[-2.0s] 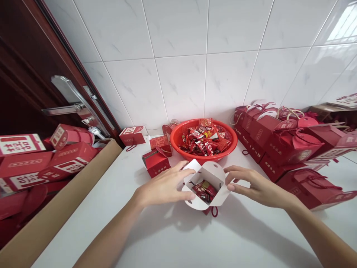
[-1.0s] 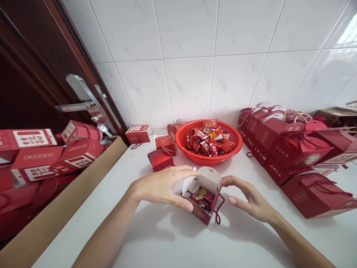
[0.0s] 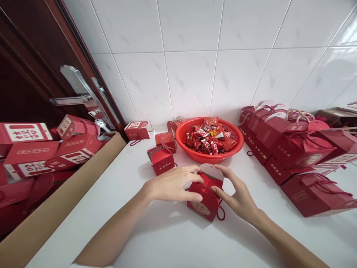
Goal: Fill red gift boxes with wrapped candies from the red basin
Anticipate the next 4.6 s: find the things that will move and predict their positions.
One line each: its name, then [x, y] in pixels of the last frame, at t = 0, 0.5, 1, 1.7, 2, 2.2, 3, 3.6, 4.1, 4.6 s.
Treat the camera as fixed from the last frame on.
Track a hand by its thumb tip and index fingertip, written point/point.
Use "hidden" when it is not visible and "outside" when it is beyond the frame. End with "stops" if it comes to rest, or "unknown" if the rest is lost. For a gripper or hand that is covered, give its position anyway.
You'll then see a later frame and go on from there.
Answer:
red gift box with cord handles: [205, 197] [208, 193] [207, 192] [235, 194] [266, 202] [349, 224] [325, 195] stops
red gift box with cord handles: [162, 161] [162, 161] [162, 161] [162, 161] [162, 161] [162, 161] [162, 161] [162, 161] [162, 161] [178, 169]
left hand: [203, 201]/[204, 188] [210, 190]/[209, 179] [210, 186]/[206, 176] [274, 175]/[270, 156] [250, 192]/[251, 171] [203, 188]/[203, 185] [141, 184]/[145, 175] unknown
right hand: [213, 187]/[214, 166] [225, 176]/[223, 182] [230, 186]/[236, 193] [232, 163]/[236, 166] [293, 172]/[291, 175] outside unknown

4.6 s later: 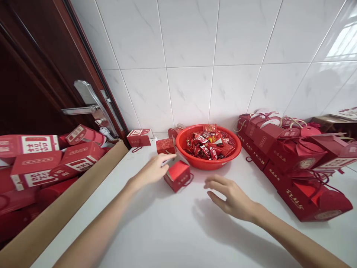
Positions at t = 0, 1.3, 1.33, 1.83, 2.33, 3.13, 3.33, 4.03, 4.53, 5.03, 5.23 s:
red gift box with cord handles: [178, 175] [213, 203] [213, 203] [211, 189] stops
left hand: [167, 167]/[177, 158] [204, 212]/[204, 172] [204, 211]/[204, 172] [199, 183]/[198, 172] [199, 181]/[197, 169] [209, 164]/[209, 161] [208, 164]/[208, 160] [210, 144]/[210, 140] [210, 142]/[210, 136] [212, 141]/[211, 141] [211, 142]/[212, 141]
right hand: [210, 192]/[204, 194] [225, 200]/[221, 185] [228, 202]/[222, 185] [227, 206]/[233, 194] [227, 189]/[225, 175] [216, 138]/[217, 139] [217, 140]/[218, 141] [213, 140]/[213, 143] [209, 149]/[210, 149] [210, 145]/[213, 148] [211, 146]/[213, 147]

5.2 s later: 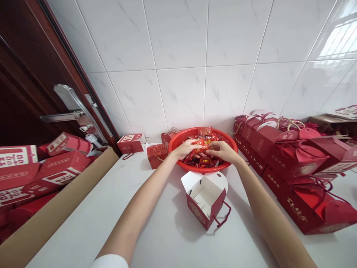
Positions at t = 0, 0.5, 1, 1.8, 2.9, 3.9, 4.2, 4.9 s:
handful of red wrapped candies: [198, 143] [197, 147] [197, 148] hidden hidden [197, 142] [197, 143] [191, 141]
left hand: [206, 147]/[207, 145] [200, 154]/[204, 150] [198, 151]/[202, 152] [193, 151]/[191, 154] [191, 137]/[192, 138] [203, 149]/[201, 141] [201, 146]/[201, 145] [197, 143]/[197, 141]
right hand: [206, 151]/[208, 152] [207, 161]/[207, 159] [209, 163]/[208, 160] [210, 154]/[213, 153] [209, 148]/[212, 145] [202, 148]/[206, 145] [208, 144]/[210, 143] [202, 159]/[204, 156]

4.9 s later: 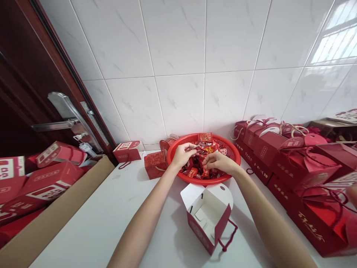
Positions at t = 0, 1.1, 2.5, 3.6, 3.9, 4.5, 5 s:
red gift box with cord handles: [208, 218] [208, 218] [208, 218] [213, 232] [215, 233] [215, 236] [214, 231]
handful of red wrapped candies: [191, 149] [208, 175] [211, 231] [211, 231] [211, 231] hidden hidden
left hand: [197, 151]/[197, 149] [205, 179]/[204, 176] [197, 157]/[198, 154] [190, 245]/[207, 221] [191, 245]/[209, 221] [209, 236]/[215, 212] [209, 223]/[215, 213]
right hand: [203, 168]/[205, 165] [224, 138]/[222, 138] [202, 150]/[203, 153] [233, 208]/[228, 193] [240, 217]/[237, 218] [226, 221]/[222, 206] [231, 204]/[236, 215]

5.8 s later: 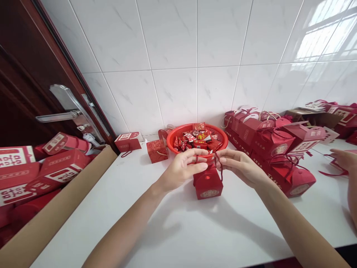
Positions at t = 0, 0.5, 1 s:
red gift box with cord handles: [208, 181] [224, 178] [313, 163]
left hand: [206, 166]/[207, 157] [257, 189]/[253, 152] [213, 185]/[215, 181]
right hand: [222, 160]/[218, 159] [228, 159]/[228, 155] outside

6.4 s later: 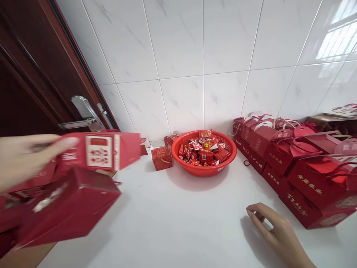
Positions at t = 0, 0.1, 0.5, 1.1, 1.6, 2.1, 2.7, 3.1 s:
red gift box with gold lettering: hidden [106, 199] [127, 183] [196, 220] [196, 240] [194, 209] [196, 201] [197, 200]
red gift box with white printed flap: hidden [136, 158] [163, 168] stops
right hand: [249, 213]/[248, 217] [249, 213]/[248, 217] [247, 214]/[246, 218] [221, 203]/[212, 180] [205, 228]/[196, 197] [204, 226]/[202, 179] [202, 216]/[205, 180] [212, 192]/[219, 198]

